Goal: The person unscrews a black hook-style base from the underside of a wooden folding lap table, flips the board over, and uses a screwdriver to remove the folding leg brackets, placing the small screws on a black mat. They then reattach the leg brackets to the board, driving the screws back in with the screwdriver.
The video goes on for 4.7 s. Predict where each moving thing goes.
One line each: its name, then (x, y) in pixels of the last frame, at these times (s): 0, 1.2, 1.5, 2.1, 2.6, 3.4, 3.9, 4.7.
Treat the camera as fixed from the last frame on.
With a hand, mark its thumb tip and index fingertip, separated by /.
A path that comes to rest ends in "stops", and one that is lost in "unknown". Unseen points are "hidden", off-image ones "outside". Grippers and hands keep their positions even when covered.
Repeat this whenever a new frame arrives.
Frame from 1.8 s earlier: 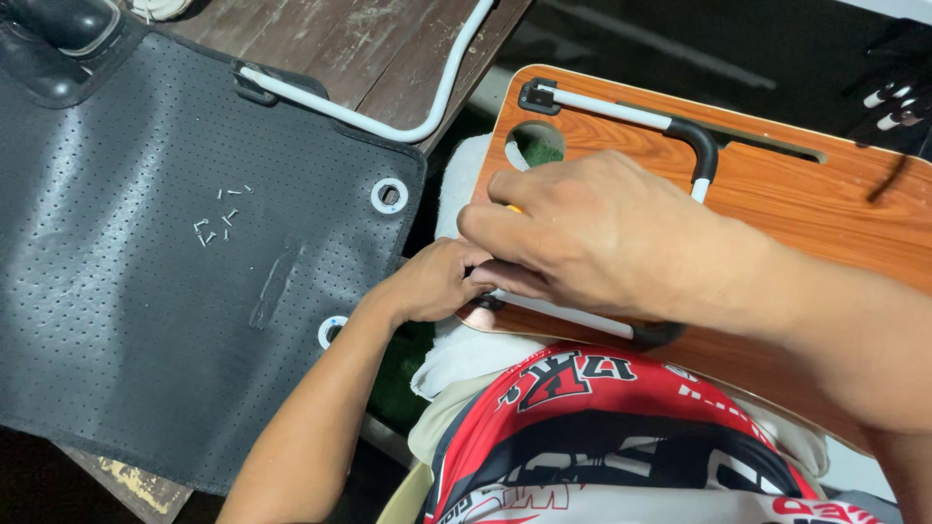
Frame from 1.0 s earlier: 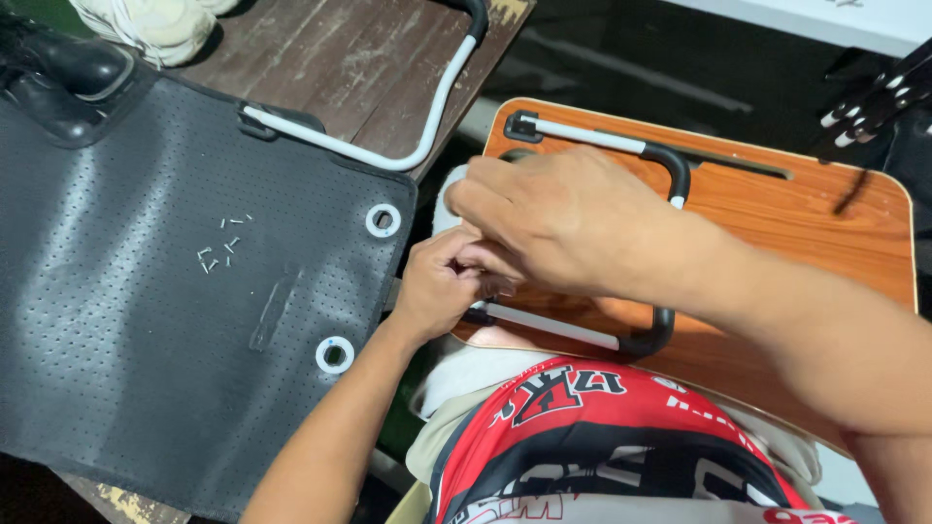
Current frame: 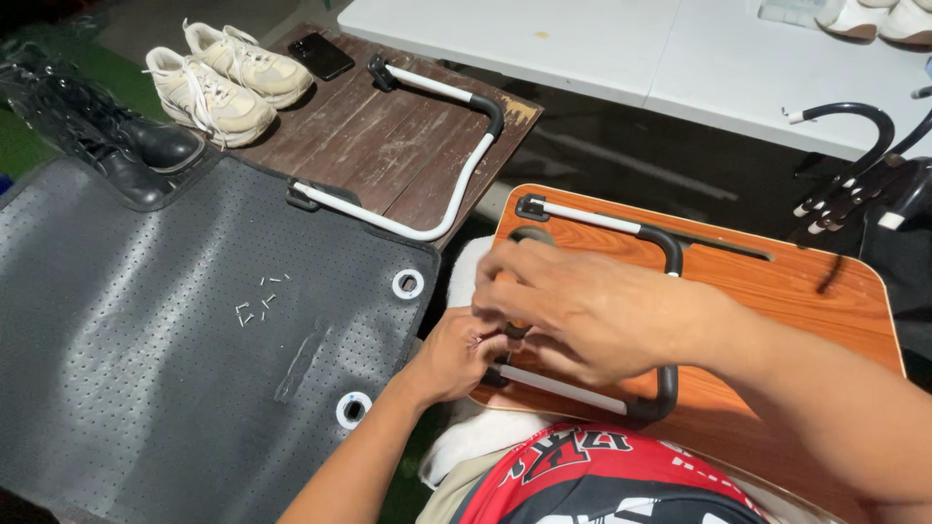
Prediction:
orange and black screwdriver: (515, 320) (506, 299) (505, 300) (512, 303) (512, 298) (508, 305) (503, 297) (506, 286)
left hand: (508, 338)/(511, 335) (514, 336)/(504, 294) (503, 311)/(512, 287) (516, 311)/(528, 282) (520, 305)/(519, 283) (507, 320)/(521, 304) (502, 312)/(506, 295) (505, 311)/(522, 306)
right hand: (512, 353)/(498, 308) (487, 324)/(521, 283) (527, 320)/(488, 279) (525, 318)/(495, 281) (511, 315)/(510, 271) (527, 313)/(509, 293) (508, 317)/(497, 270) (492, 305)/(526, 264)

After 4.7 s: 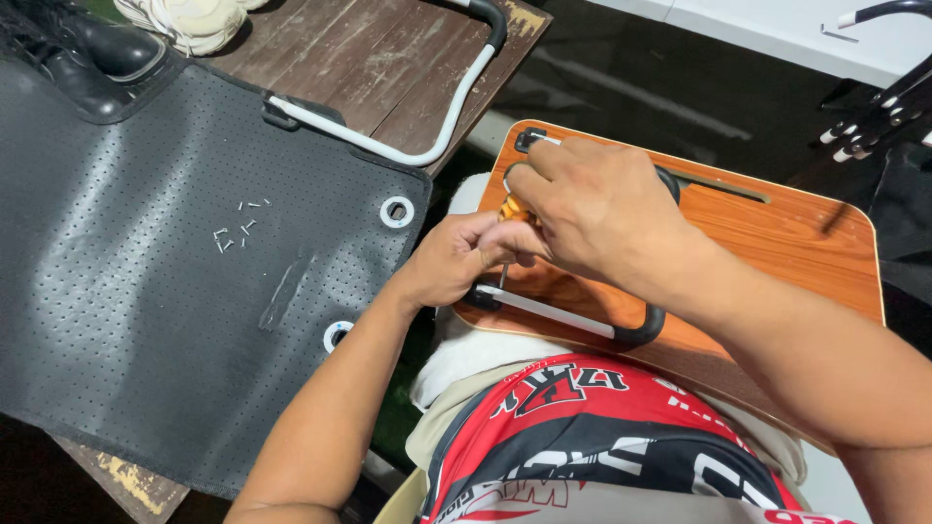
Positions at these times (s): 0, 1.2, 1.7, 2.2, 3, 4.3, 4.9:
orange and black screwdriver: (511, 221) (565, 138) (557, 147) (565, 161) (539, 180) (474, 232) (451, 231)
small silver screw: (265, 201) hidden hidden (446, 260) (445, 262) (443, 264) hidden
left hand: (508, 250)/(527, 245) (267, 211)/(268, 209) (352, 222)/(350, 220) (471, 282)/(476, 283) (473, 292)/(479, 280) (472, 291)/(475, 283) (469, 283)/(474, 270)
right hand: (494, 240)/(535, 196) (595, 90)/(598, 63) (596, 101)/(592, 67) (603, 117)/(592, 87) (568, 153)/(558, 116) (552, 229)/(453, 216) (458, 256)/(426, 207)

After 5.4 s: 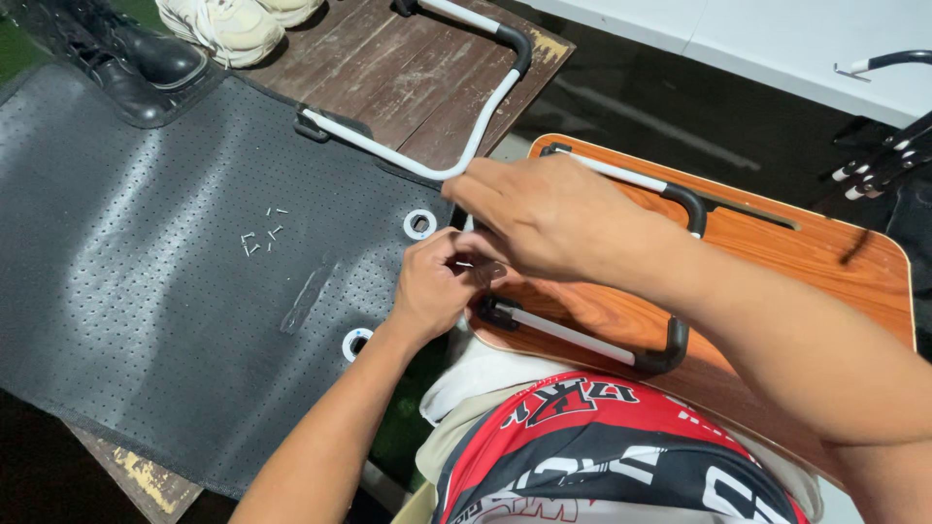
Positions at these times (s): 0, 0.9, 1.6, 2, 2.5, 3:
orange and black screwdriver: (488, 250) (495, 246) (497, 246) (498, 232) (502, 227) (506, 236)
left hand: (499, 272)/(486, 257) (498, 274)/(496, 270) (498, 251)/(501, 244) (508, 264)/(506, 248) (511, 262)/(500, 223) (500, 260)/(509, 224)
right hand: (469, 247)/(460, 198) (479, 258)/(481, 210) (504, 258)/(482, 214) (476, 242)/(513, 205) (485, 248)/(530, 201) (502, 236)/(519, 200)

